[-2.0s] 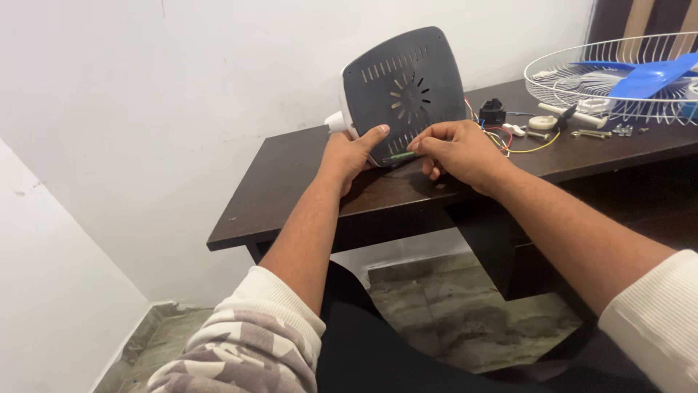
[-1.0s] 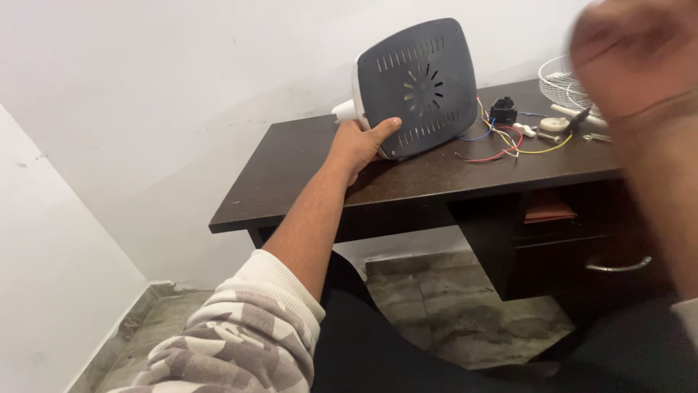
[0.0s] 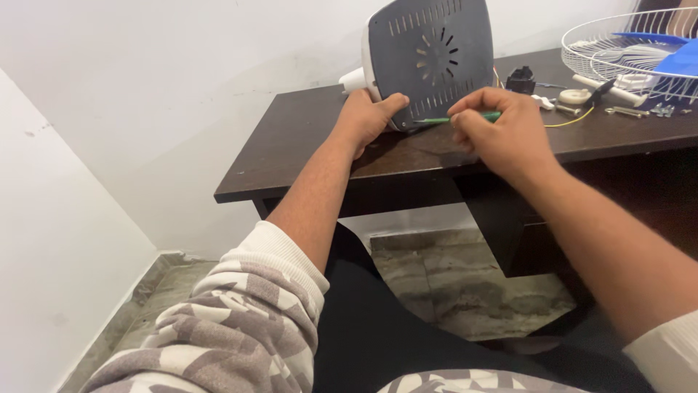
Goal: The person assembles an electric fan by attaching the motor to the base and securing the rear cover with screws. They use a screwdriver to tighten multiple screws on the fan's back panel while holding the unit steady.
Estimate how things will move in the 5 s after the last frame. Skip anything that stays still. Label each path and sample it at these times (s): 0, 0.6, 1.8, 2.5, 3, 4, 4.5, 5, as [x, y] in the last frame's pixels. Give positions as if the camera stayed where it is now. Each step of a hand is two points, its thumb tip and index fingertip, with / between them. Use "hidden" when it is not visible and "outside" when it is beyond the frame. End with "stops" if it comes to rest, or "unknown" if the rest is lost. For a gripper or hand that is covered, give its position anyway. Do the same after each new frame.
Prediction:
green-handled screwdriver: [460, 118] [451, 119] [442, 126] stops
right hand: [458, 115]/[453, 116] [444, 111]/[448, 123] [438, 118]/[447, 123] [447, 111]/[447, 130] [433, 121]/[446, 132] [434, 123]/[444, 126] [436, 136]/[440, 123] [433, 127]/[442, 126]

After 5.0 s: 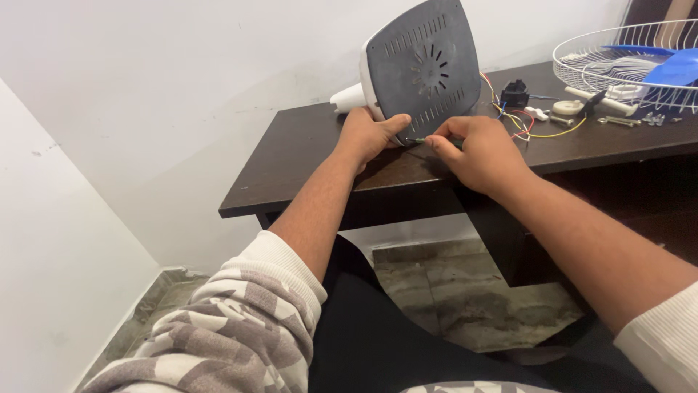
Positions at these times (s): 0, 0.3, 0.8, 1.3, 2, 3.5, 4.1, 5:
right hand: [431, 142]/[439, 141] [429, 147]/[435, 135] [435, 132]/[442, 134] [425, 146]/[431, 142] [439, 132]/[438, 150] [428, 133]/[423, 141] [432, 158]/[425, 151] [446, 121]/[433, 130]

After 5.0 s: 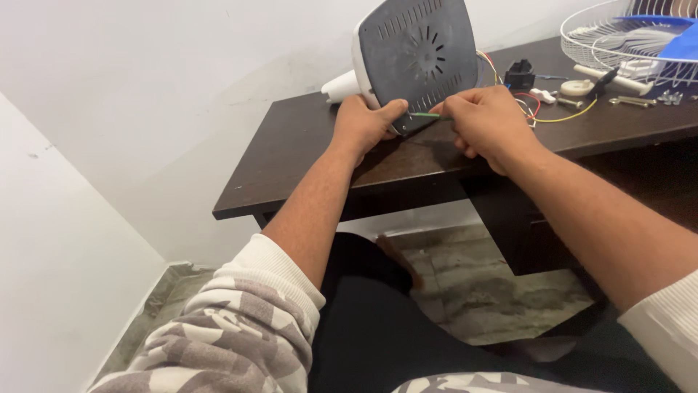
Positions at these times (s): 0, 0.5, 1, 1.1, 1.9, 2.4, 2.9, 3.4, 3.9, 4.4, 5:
white fan base with gray vented cover: [414, 58] [414, 59] [414, 55] [414, 55] [413, 56] [411, 57] [389, 47] [396, 49] [395, 54] stops
green-handled screwdriver: [440, 116] [433, 126] [435, 121] [439, 119] [439, 122] [425, 126] [422, 116] stops
left hand: [405, 103]/[393, 111] [405, 99]/[396, 106] [406, 101]/[395, 107] [406, 100]/[394, 106] [404, 106]/[388, 115] [400, 104]/[388, 113] [387, 94]/[378, 102] [389, 99]/[379, 104] stops
right hand: [446, 106]/[433, 115] [437, 117]/[438, 128] [435, 114]/[438, 123] [439, 116]/[443, 124] [435, 125]/[439, 128] [425, 133]/[425, 120] [425, 108]/[416, 116] [417, 112]/[421, 124] [420, 111]/[426, 121] stops

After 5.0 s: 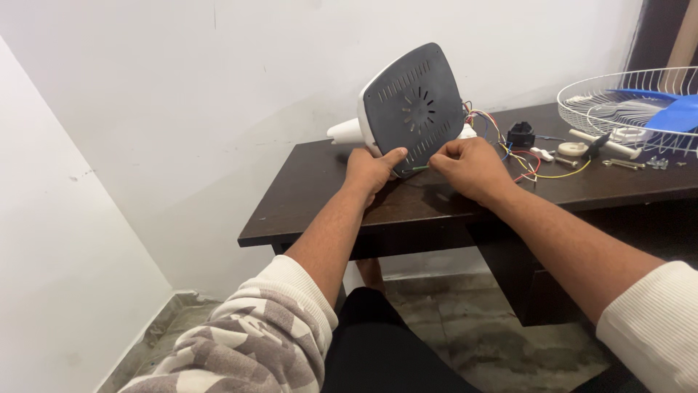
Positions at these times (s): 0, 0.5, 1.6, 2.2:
green-handled screwdriver: [433, 165] [433, 167] [427, 167] [419, 171]
right hand: [434, 160]/[439, 169] [433, 165]/[438, 177] [428, 163]/[428, 177] [432, 182]/[413, 168]

